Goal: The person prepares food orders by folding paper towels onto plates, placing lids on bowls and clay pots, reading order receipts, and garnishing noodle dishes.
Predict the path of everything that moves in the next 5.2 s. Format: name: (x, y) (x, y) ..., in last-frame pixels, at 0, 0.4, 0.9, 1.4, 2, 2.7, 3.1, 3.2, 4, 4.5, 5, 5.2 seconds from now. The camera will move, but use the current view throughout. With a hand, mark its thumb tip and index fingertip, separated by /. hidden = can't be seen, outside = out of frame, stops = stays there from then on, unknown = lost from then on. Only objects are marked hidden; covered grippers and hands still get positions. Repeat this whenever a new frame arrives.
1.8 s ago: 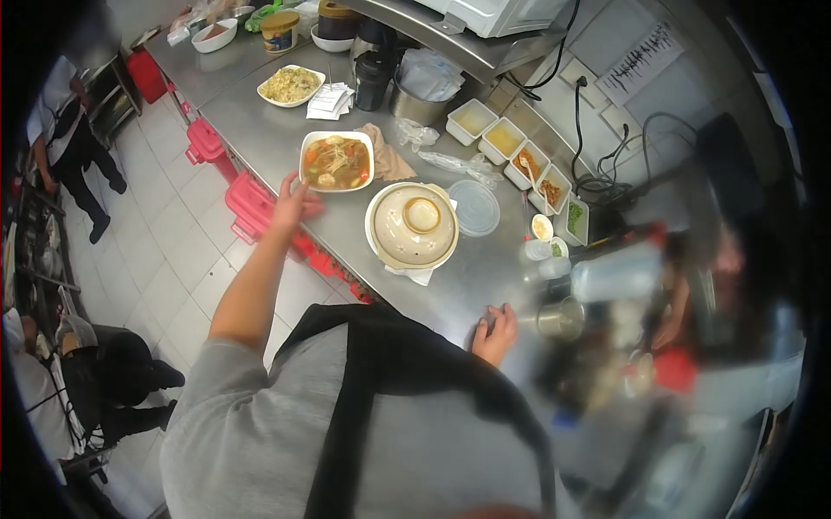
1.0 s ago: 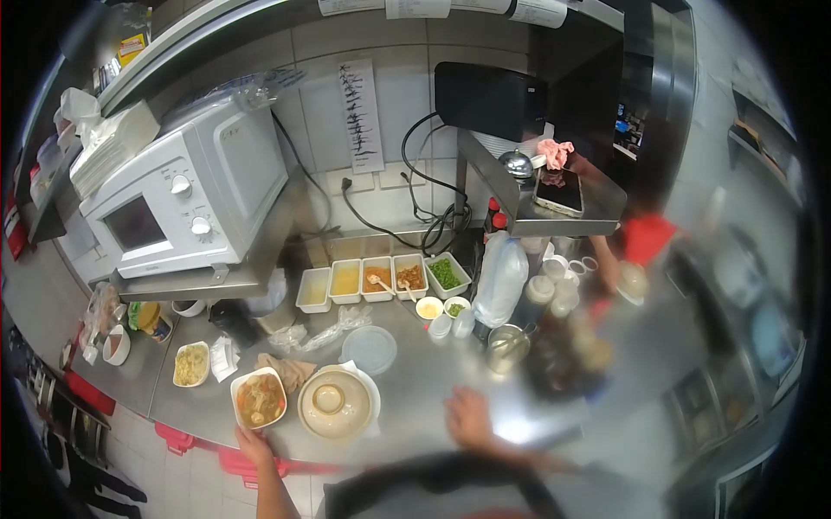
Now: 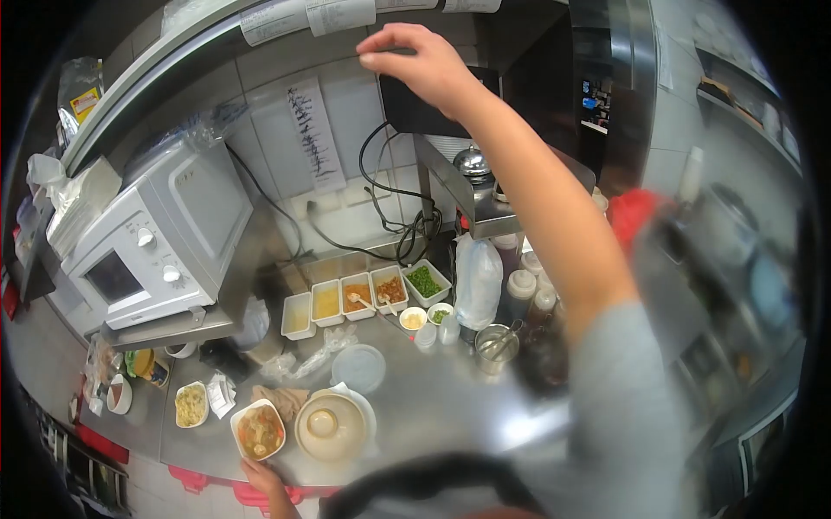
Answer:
square white bowl of stew: (258, 431) (258, 431) (258, 431) (258, 431) (258, 431) (258, 431) (258, 431) (258, 431) (260, 430) (247, 434) (239, 421) (239, 421)
paper order receipt: (341, 14) (350, 28) (351, 32) (346, 29) (346, 26) (340, 12) stops
left hand: (245, 457)/(248, 456) (246, 458)/(253, 460) (247, 458)/(250, 460) (246, 458)/(248, 458) (245, 458)/(249, 458) (245, 458)/(247, 459) (249, 457)/(247, 458) (249, 458)/(247, 458) (249, 458)/(254, 458) (246, 455)/(247, 455) (233, 454)/(227, 447) (225, 456)/(218, 449)
right hand: (370, 69)/(367, 56) (369, 32)/(361, 22) (369, 33)/(361, 23) (348, 43)/(355, 20) (346, 36)/(358, 19) (372, 24)/(382, 17) (418, 26)/(417, 19) (420, 25)/(421, 16) (343, 289)/(267, 240) (461, 439)/(431, 396) (438, 439)/(428, 420) (451, 432)/(446, 428)

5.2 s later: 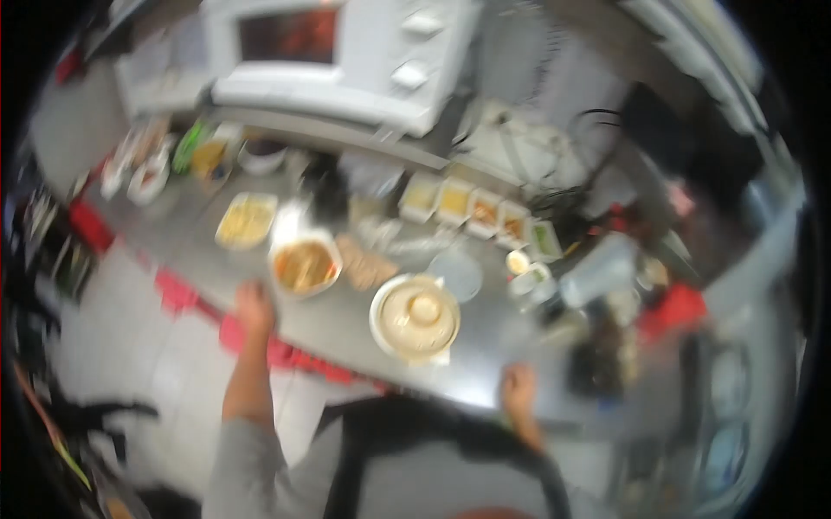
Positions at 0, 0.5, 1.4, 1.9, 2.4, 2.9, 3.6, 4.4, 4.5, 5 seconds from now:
round white plate of stir-fried noodles: hidden hidden (144, 287) (144, 287) (144, 287) (144, 287) (204, 240) (516, 417) (523, 409) (516, 359)
left hand: (263, 293)/(257, 282) (264, 293)/(260, 283) (312, 432)/(309, 420) (311, 454)/(301, 448) (213, 376)/(220, 377) (178, 236)/(178, 239) (177, 277)/(182, 269) (459, 433)/(454, 400) (478, 424)/(474, 395) (484, 361)/(477, 354)
right hand: (511, 376)/(510, 371) (510, 373)/(513, 365) (510, 372)/(513, 364) (505, 376)/(511, 364) (504, 376)/(509, 363) (491, 365)/(503, 354) (486, 359)/(500, 350) (543, 430)/(529, 416) (549, 422)/(537, 410) (564, 370)/(557, 362)

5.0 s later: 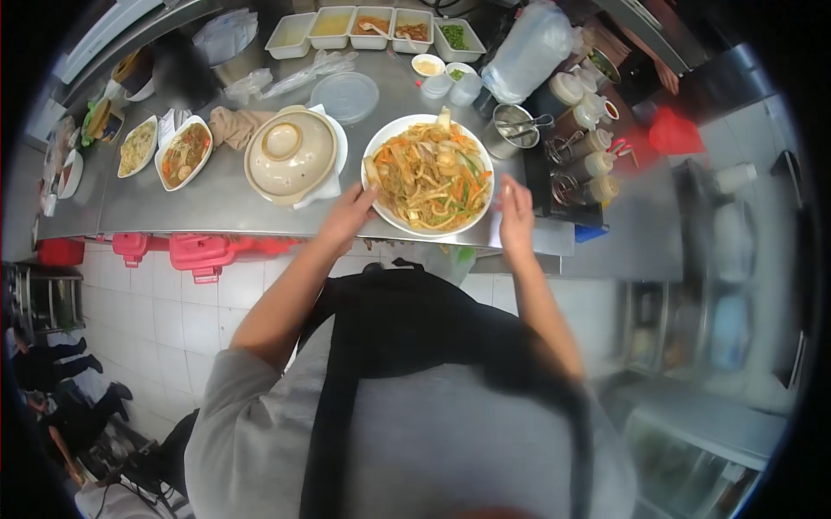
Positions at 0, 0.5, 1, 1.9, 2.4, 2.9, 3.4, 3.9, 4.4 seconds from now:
round white plate of stir-fried noodles: (427, 176) (414, 146) stops
left hand: (379, 187)/(380, 180) (438, 176)/(441, 151) (390, 217)/(364, 203) (370, 193)/(360, 179) stops
right hand: (502, 186)/(496, 177) (446, 110)/(443, 100) (433, 56)/(429, 51) (462, 47)/(459, 46) (451, 37)/(448, 36) (425, 59)/(416, 56) (437, 38)/(430, 40) (424, 47)/(421, 43) (428, 31)/(424, 28)

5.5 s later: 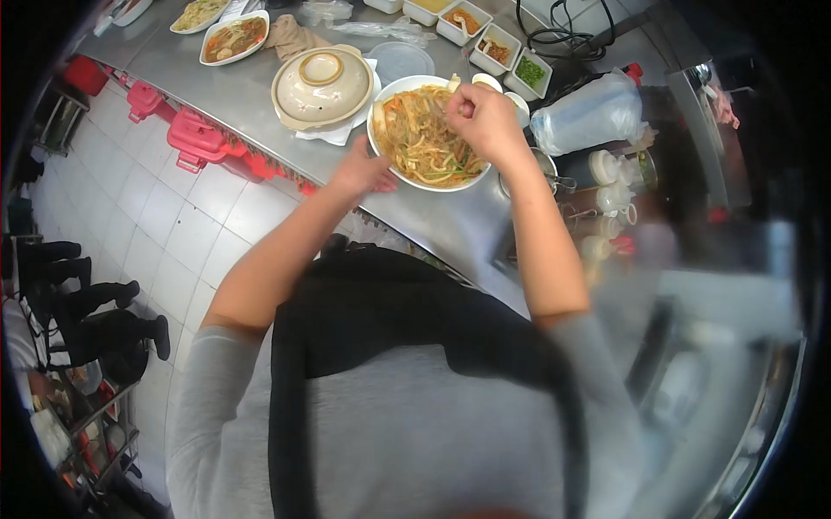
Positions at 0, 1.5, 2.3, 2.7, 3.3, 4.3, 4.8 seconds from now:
small metal tongs: (557, 182) (474, 100) (445, 80) (462, 103) (447, 86) (533, 143) (510, 144)
right hand: (452, 124)/(446, 116) (482, 113)/(490, 112) (467, 81)/(470, 84) (471, 111)/(477, 105) (457, 99)/(458, 89) (535, 153)/(538, 143) (527, 157)/(527, 149)

